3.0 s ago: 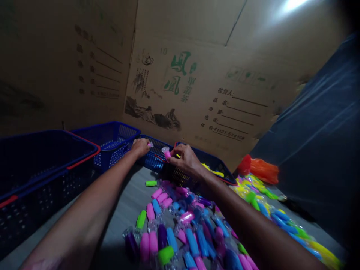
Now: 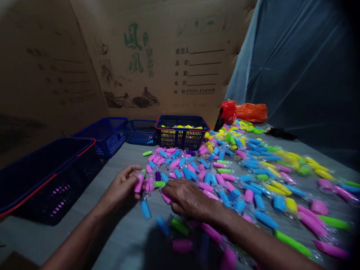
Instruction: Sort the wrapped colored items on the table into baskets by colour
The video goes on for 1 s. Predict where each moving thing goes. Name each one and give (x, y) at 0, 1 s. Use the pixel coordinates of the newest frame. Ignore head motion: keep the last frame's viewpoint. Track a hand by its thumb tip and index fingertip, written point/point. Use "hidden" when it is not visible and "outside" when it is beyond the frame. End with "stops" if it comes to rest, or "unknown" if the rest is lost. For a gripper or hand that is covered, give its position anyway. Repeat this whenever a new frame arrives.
left hand: (143, 180)/(144, 171) (160, 186)/(160, 177)
right hand: (175, 201)/(167, 200) (161, 213)/(164, 202)

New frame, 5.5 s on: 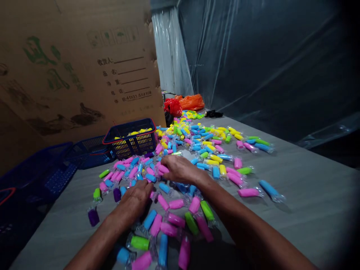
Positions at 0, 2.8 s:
right hand: (167, 174)/(166, 172) (184, 206)/(186, 209)

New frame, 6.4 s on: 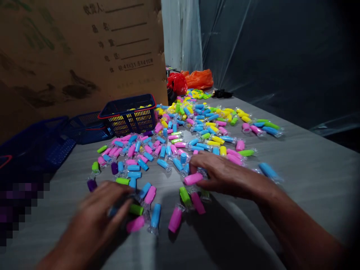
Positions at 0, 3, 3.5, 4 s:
small bunch of pink wrapped items: hidden (154, 153) (142, 148) (115, 184)
right hand: (199, 180)/(197, 180) (156, 151)/(152, 152) (139, 155)/(143, 152) (108, 207)/(113, 198)

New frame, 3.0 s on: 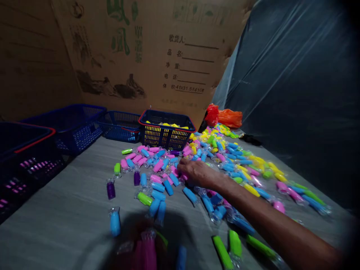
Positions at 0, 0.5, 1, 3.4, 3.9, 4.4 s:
small bunch of pink wrapped items: (183, 175) (186, 171) (169, 208) hidden hidden hidden
right hand: (187, 174)/(181, 174) (181, 177)/(184, 175) (160, 238)/(162, 225) (242, 247)/(229, 220) (254, 214)/(246, 198) (263, 214)/(252, 205)

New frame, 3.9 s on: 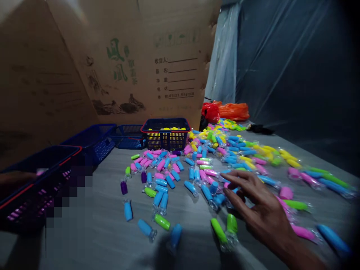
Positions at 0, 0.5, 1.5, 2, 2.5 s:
bunch of pink wrapped items: hidden (138, 166) (134, 169) (134, 169) (129, 158)
right hand: (227, 189)/(219, 177) (233, 187)/(223, 181) (211, 213)/(198, 209) (211, 211)/(200, 208) (213, 210)/(201, 207)

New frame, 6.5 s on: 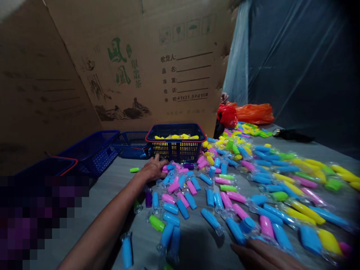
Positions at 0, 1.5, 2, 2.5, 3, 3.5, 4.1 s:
bunch of pink wrapped items: (164, 171) (83, 152) hidden hidden hidden hidden hidden
pink wrapped item: (169, 199) (169, 199) (169, 199) (169, 199) (160, 194) (149, 188) (133, 189)
left hand: (166, 175)/(169, 165) (95, 149)/(98, 142) unknown

